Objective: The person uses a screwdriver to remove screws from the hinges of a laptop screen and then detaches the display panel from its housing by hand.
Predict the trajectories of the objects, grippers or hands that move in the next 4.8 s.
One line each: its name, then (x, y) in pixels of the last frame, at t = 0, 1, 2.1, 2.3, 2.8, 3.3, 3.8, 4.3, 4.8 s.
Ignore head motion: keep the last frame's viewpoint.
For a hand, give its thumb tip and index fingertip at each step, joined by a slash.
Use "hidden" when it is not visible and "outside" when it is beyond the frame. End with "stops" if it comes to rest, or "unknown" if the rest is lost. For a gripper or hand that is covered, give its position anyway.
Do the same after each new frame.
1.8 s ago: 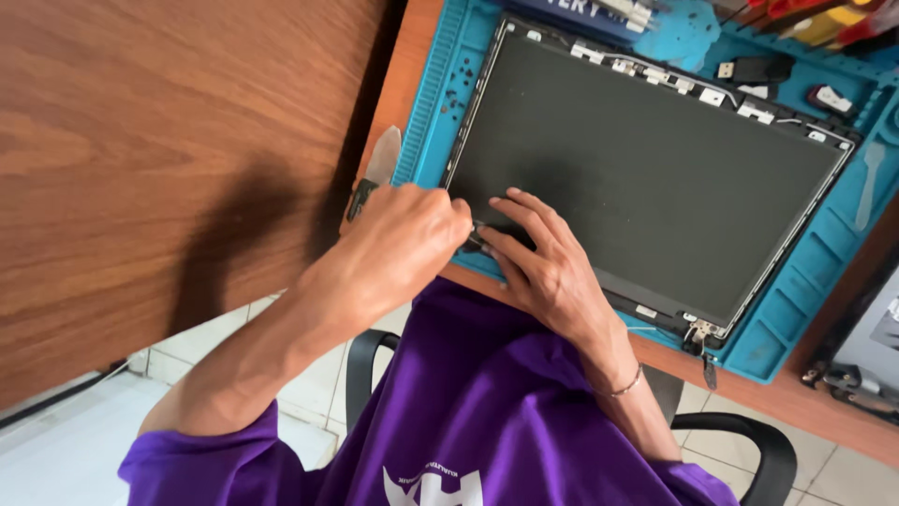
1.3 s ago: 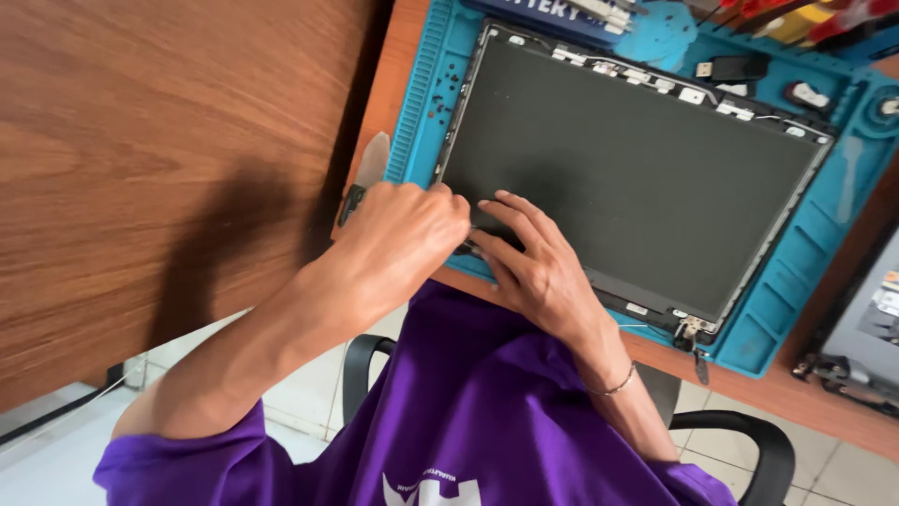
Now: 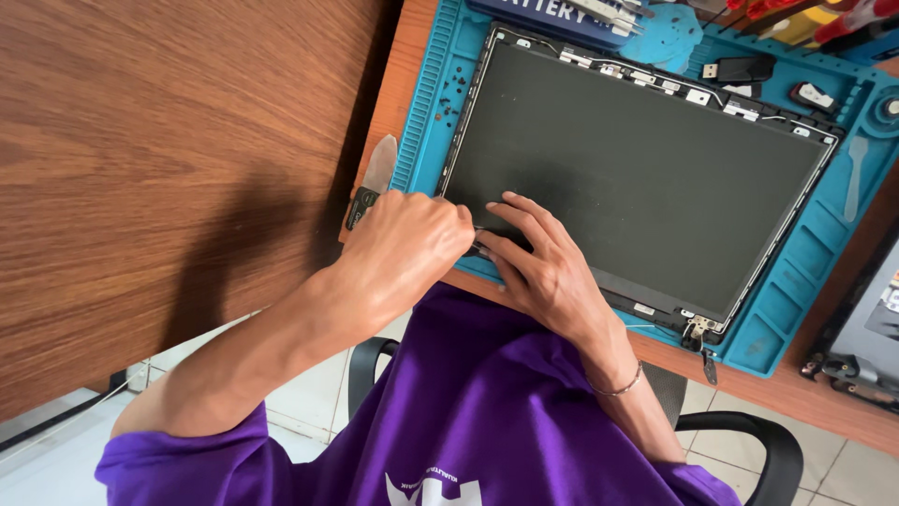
left hand: (430, 238)/(431, 234) (424, 230)/(430, 222) (423, 242)/(421, 246) (420, 237)/(426, 229) (419, 234)/(427, 223) (418, 246)/(420, 247) (406, 235)/(418, 218) (409, 240)/(410, 245) (413, 236)/(418, 228)

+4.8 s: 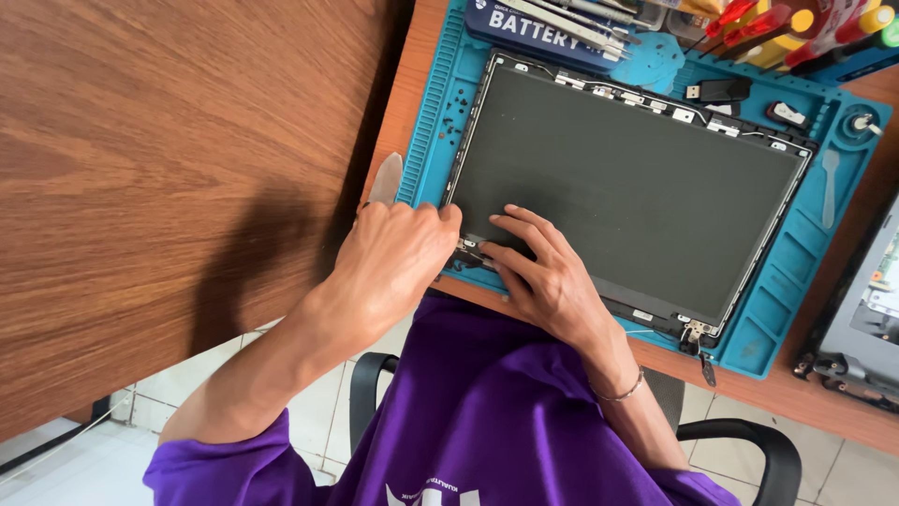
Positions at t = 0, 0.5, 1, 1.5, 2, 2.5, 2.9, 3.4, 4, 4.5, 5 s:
small screwdriver with yellow-green handle: hidden hidden (401, 219) hidden hidden hidden (409, 188) (424, 243) hidden hidden hidden
left hand: (420, 245)/(426, 238) (418, 244)/(417, 250) (400, 226)/(392, 211) (414, 195)/(426, 157) (421, 181)/(431, 141) (419, 191)/(433, 136) (417, 191)/(413, 168) (422, 250)/(409, 251) (429, 247)/(425, 247) (446, 252)/(448, 251) (443, 251)/(445, 252)
right hand: (497, 269)/(485, 246) (496, 269)/(486, 246) (496, 265)/(486, 241) (500, 256)/(489, 236) (499, 255)/(491, 235) (486, 245)/(476, 220) (483, 241)/(473, 215) (483, 246)/(473, 218) (494, 258)/(487, 233) (485, 245)/(478, 215) (496, 262)/(489, 235)

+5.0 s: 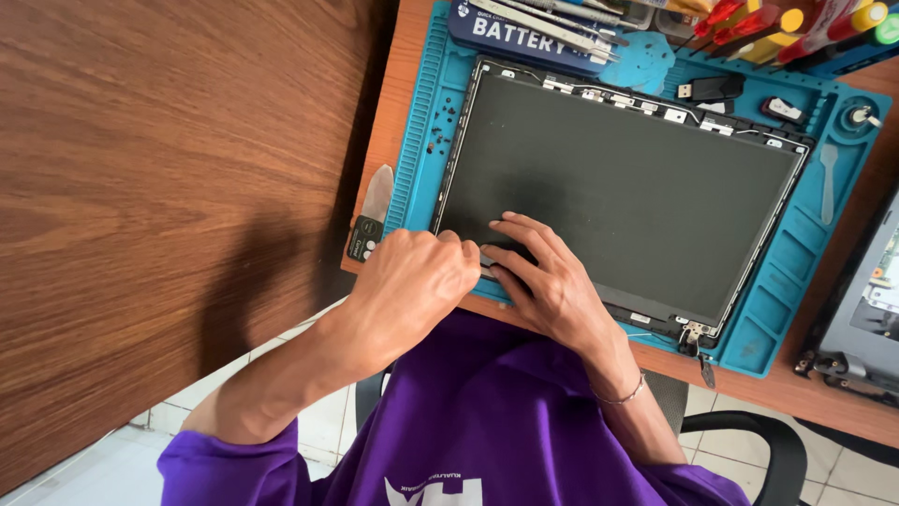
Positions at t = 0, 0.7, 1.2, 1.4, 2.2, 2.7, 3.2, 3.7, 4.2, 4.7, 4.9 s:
right hand: (490, 273)/(483, 247) (489, 271)/(479, 245) (492, 273)/(487, 250) (490, 275)/(482, 247) (491, 274)/(484, 248) (493, 274)/(488, 249) (496, 263)/(493, 227) (490, 259)/(488, 219) stops

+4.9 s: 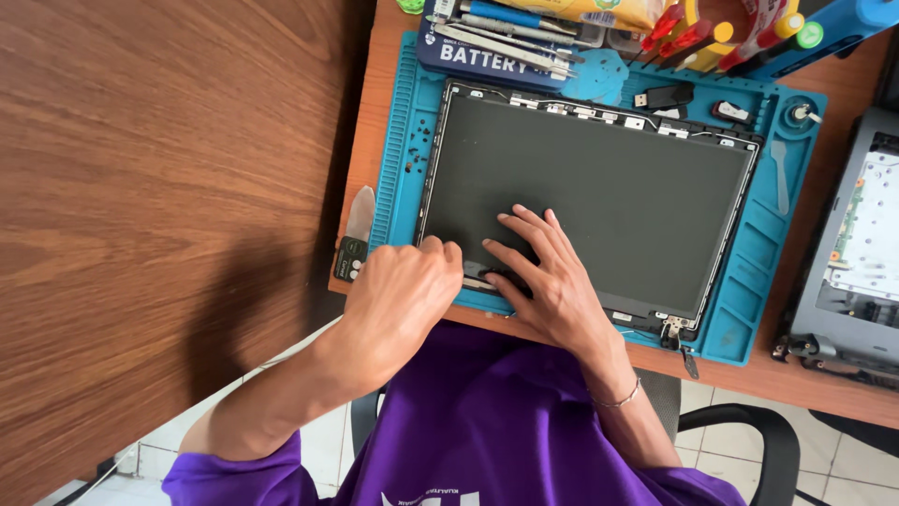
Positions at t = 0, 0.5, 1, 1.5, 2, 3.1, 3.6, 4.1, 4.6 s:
small screwdriver with yellow-green handle: hidden hidden hidden hidden hidden (392, 241) (389, 214) stops
left hand: (420, 278)/(426, 273) (422, 281)/(426, 282) (414, 281)/(420, 278) (415, 280)/(420, 280) (407, 280)/(414, 277) (391, 250)/(374, 245) (390, 225)/(396, 188) (391, 227)/(400, 175) (394, 227)/(398, 176)

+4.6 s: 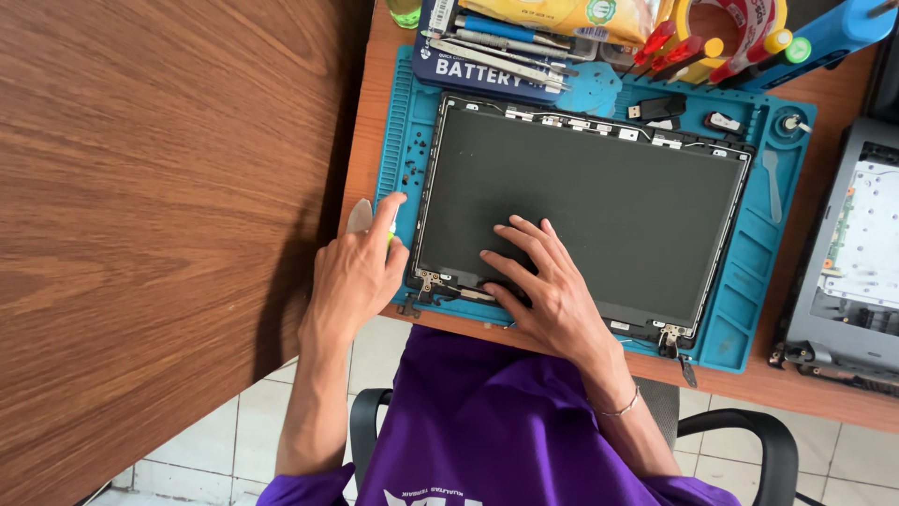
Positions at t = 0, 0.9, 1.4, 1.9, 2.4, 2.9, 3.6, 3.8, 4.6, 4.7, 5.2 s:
small screwdriver with yellow-green handle: (392, 231) (383, 252) (377, 264) (403, 296) (396, 306) (391, 309) (396, 307) (385, 288) (413, 107) (414, 104) (433, 95)
left hand: (395, 240)/(399, 189) (391, 258)/(399, 185) (392, 263)/(385, 223) (431, 306)/(416, 284) (423, 314)/(412, 287) (424, 312)/(411, 283) (430, 321)/(417, 285) (415, 312)/(400, 261) (416, 110)/(402, 104) (419, 106)/(404, 102) (423, 88)/(421, 93)
right hand: (488, 289)/(483, 253) (488, 287)/(484, 254) (490, 291)/(484, 258) (458, 313)/(450, 282) (456, 307)/(451, 283) (454, 305)/(450, 280) (453, 304)/(449, 279) (454, 305)/(448, 279) (476, 195)/(473, 138) (475, 187)/(472, 129) (471, 186)/(469, 125)

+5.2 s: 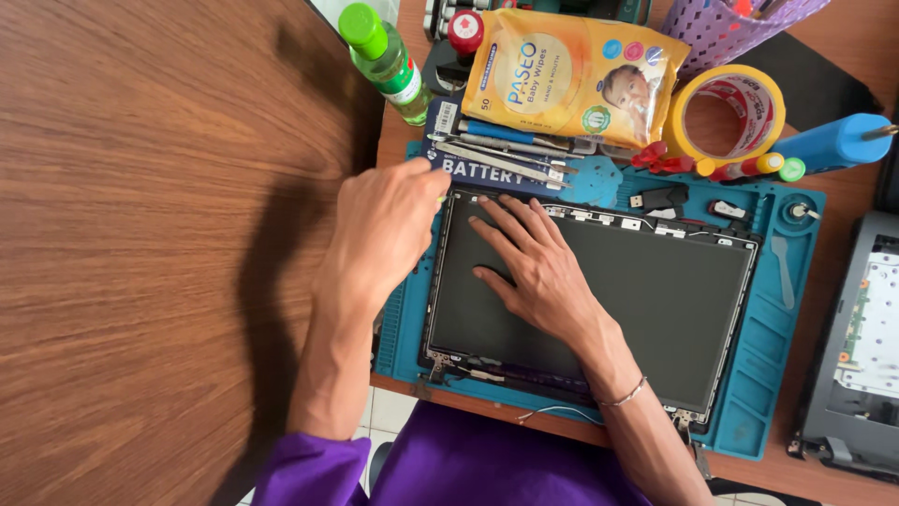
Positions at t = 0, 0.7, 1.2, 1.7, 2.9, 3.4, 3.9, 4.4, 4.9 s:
left hand: (431, 194)/(429, 199) (444, 176)/(442, 183) (458, 178)/(451, 187) (442, 188)/(445, 183) (457, 176)/(457, 181) (441, 181)/(439, 187) (439, 180)/(439, 184) (446, 184)/(433, 189) (433, 199)/(412, 203)

